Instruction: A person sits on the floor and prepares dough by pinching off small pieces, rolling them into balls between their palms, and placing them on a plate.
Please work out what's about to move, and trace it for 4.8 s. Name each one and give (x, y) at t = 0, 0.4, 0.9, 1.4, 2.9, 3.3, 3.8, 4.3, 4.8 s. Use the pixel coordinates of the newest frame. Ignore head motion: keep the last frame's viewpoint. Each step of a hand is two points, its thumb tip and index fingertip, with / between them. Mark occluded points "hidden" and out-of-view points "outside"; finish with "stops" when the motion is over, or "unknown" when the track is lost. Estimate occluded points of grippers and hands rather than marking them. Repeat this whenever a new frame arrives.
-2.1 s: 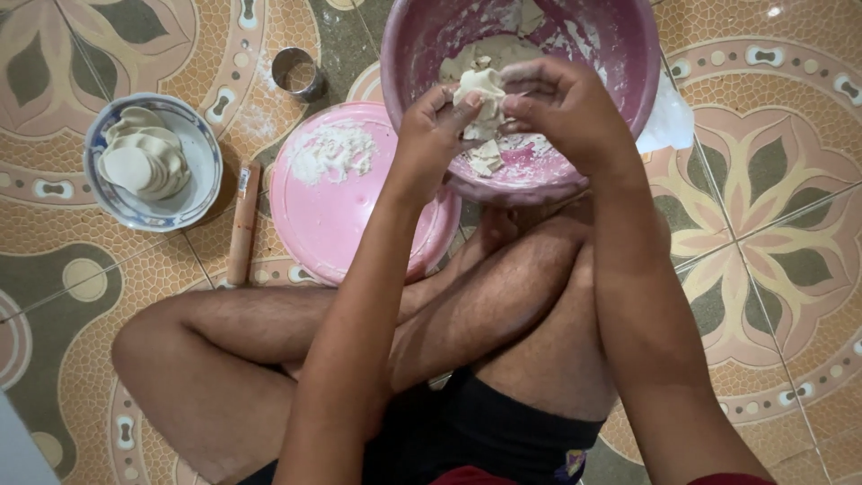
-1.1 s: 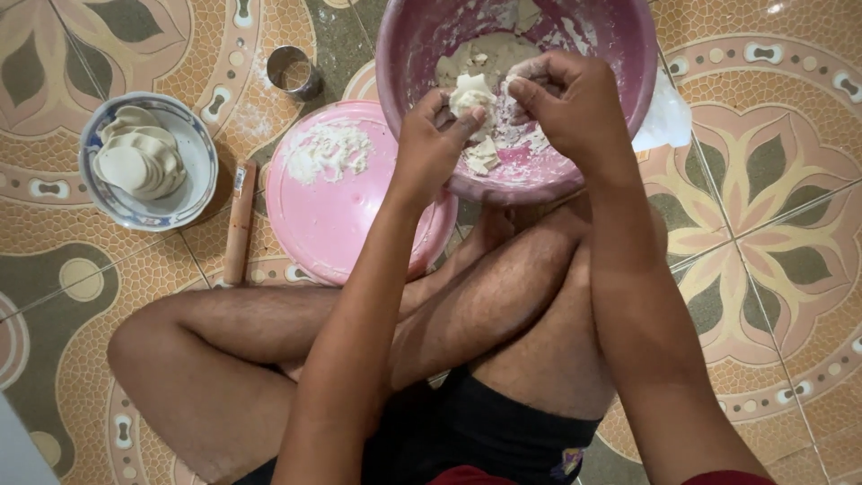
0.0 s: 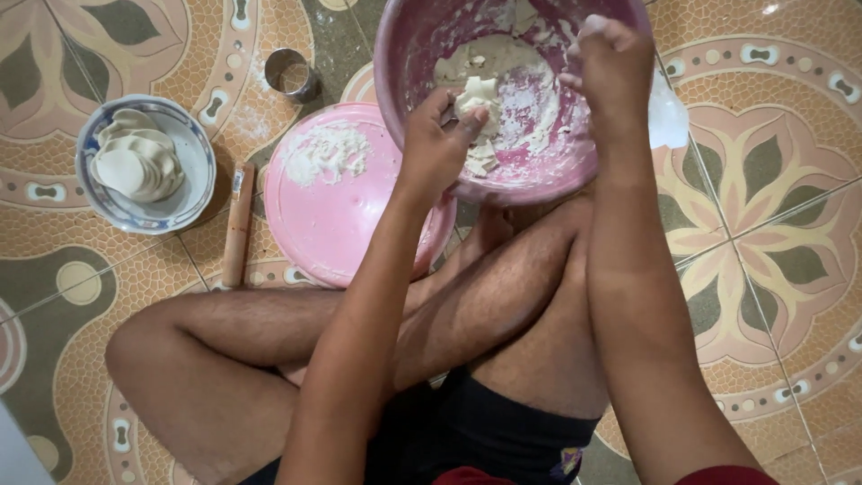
small piece of white dough: (478, 102) (480, 104) (524, 131) hidden (540, 89) (559, 85) (531, 68) (550, 71) (454, 136)
left hand: (484, 116)/(479, 105) (488, 121)/(485, 89) (513, 146)/(519, 115) (490, 124)/(488, 48) (456, 98)/(437, 75) (447, 109)/(436, 93) (454, 112)/(439, 94) (454, 113)/(440, 98) (457, 115)/(444, 100)
right hand: (589, 32)/outside (496, 102)/(490, 88) (563, 28)/(499, 51) (517, 58)/(515, 98) (553, 24)/(526, 48) (616, 10)/(551, 71) (563, 29)/(541, 33) (565, 24)/(547, 31) (559, 20)/(535, 99)

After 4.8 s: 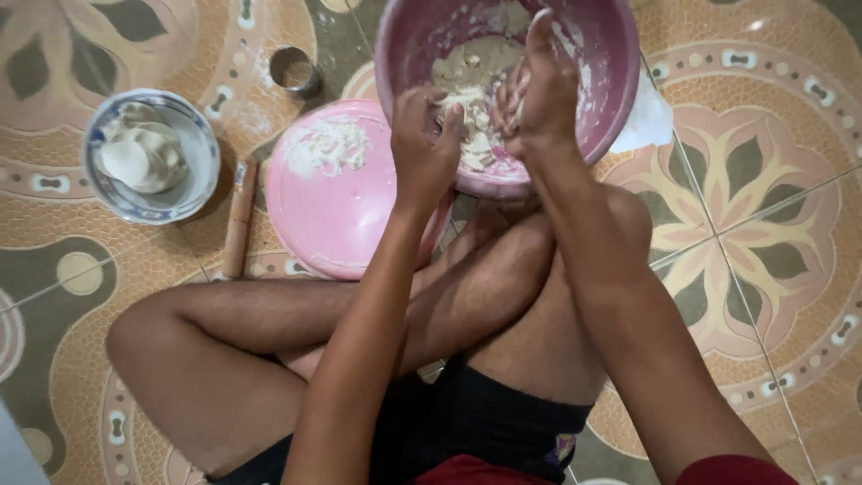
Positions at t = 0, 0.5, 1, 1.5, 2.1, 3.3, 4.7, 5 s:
small piece of white dough: (453, 132) (363, 189) (383, 224) (376, 222) (368, 221) (388, 213) (390, 220) (392, 222)
left hand: (456, 112)/(444, 97) (304, 212)/(312, 206) (326, 240)/(331, 234) (343, 233)/(349, 226) (322, 233)/(329, 223) stops
right hand: (556, 22)/(531, 98) (364, 155)/(355, 181) (379, 177)/(373, 194) (389, 173)/(377, 232) (385, 170)/(353, 193) (415, 149)/(375, 184) (404, 152)/(393, 205) (399, 153)/(399, 206)

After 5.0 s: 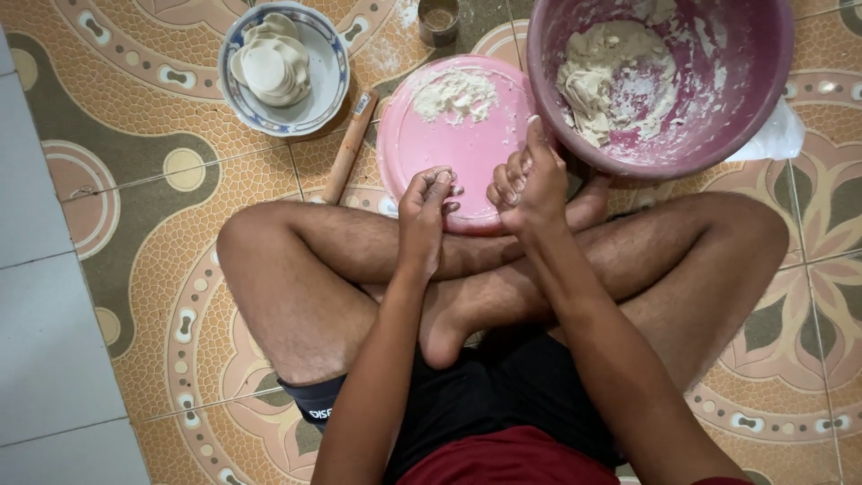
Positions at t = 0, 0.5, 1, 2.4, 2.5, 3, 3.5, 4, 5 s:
small piece of white dough: (517, 183) (510, 168) (516, 181) (507, 159) (510, 171) (511, 176) (515, 182) (509, 149) (512, 151)
right hand: (547, 119)/(530, 169) (564, 116)/(500, 135) (565, 119)/(532, 174) (549, 113)/(499, 137) (555, 115)/(510, 145) (536, 127)/(514, 152) (560, 118)/(527, 173) (525, 125)/(510, 136) (548, 116)/(496, 138)

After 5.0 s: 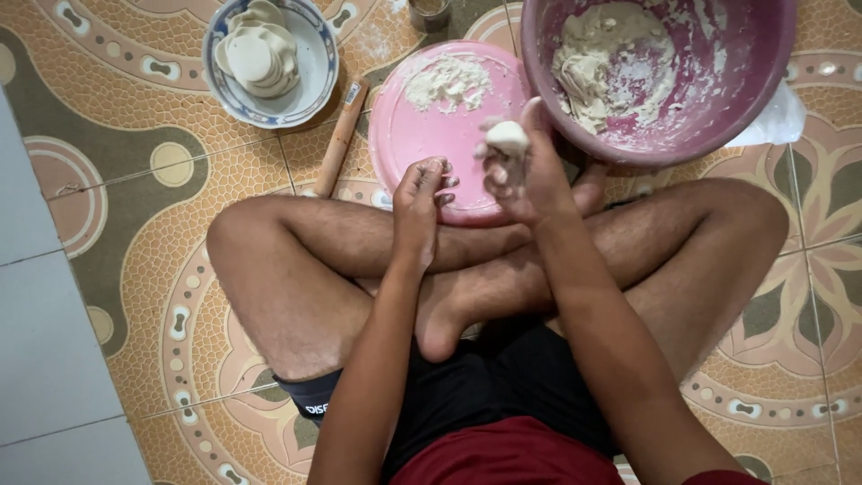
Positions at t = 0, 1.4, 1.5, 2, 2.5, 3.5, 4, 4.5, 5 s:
small piece of white dough: (506, 137) (490, 157) (507, 162) (492, 136) (511, 166) (498, 173) (494, 150) (493, 151) (479, 150)
right hand: (543, 100)/(489, 124) (488, 129)/(483, 128) (530, 98)/(508, 146) (496, 113)/(498, 97) (564, 98)/(539, 157) (507, 106)/(512, 158) (537, 99)/(473, 129) (543, 99)/(496, 139) (491, 113)/(471, 123)

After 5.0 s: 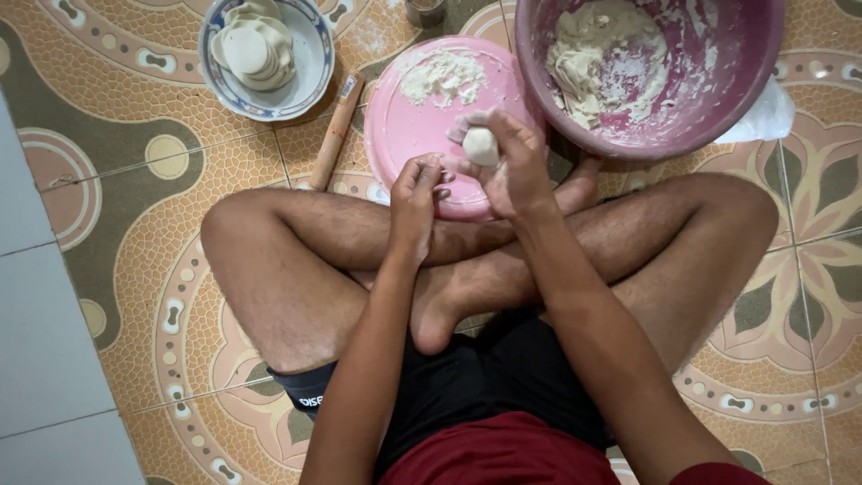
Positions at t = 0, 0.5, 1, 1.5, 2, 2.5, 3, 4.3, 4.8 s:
small piece of white dough: (480, 145) (507, 163) (478, 140) (511, 163) (495, 133) (511, 158) (507, 142) (510, 153) (515, 147)
left hand: (437, 161)/(445, 158) (440, 160)/(446, 157) (438, 160)/(444, 157) (438, 159)/(444, 158) (424, 152)/(441, 153) (434, 160)/(447, 159) (434, 161)/(448, 159) (446, 171)/(454, 169) (456, 175)/(458, 171)
right hand: (491, 109)/(472, 119) (542, 98)/(528, 152) (495, 109)/(461, 123) (545, 104)/(532, 137) (509, 106)/(488, 120) (551, 91)/(531, 141) (535, 85)/(494, 117) (537, 86)/(530, 132) (551, 86)/(515, 130)

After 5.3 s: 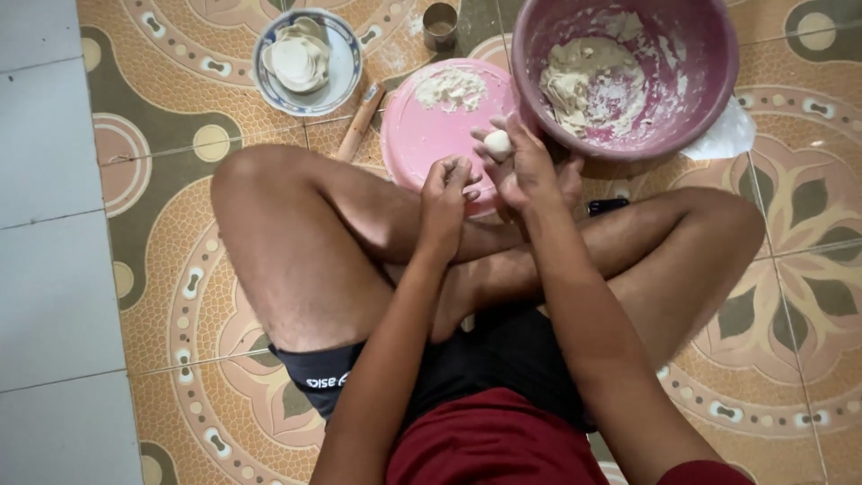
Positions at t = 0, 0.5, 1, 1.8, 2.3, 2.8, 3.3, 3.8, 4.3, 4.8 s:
small piece of white dough: (497, 144) (519, 173) (471, 139) (496, 139) (488, 127) (479, 128) (493, 141) (485, 122) (475, 128) (488, 133)
left hand: (466, 161)/(468, 160) (462, 173)/(476, 169) (436, 171)/(454, 173) (443, 152)/(457, 158) (435, 149)/(452, 155) stops
right hand: (517, 113)/(498, 122) (561, 103)/(532, 148) (524, 92)/(453, 115) (524, 89)/(503, 129) (515, 80)/(478, 109) (532, 82)/(481, 102) (521, 87)/(493, 130) (522, 80)/(468, 114) (506, 81)/(482, 107) (524, 78)/(491, 128)

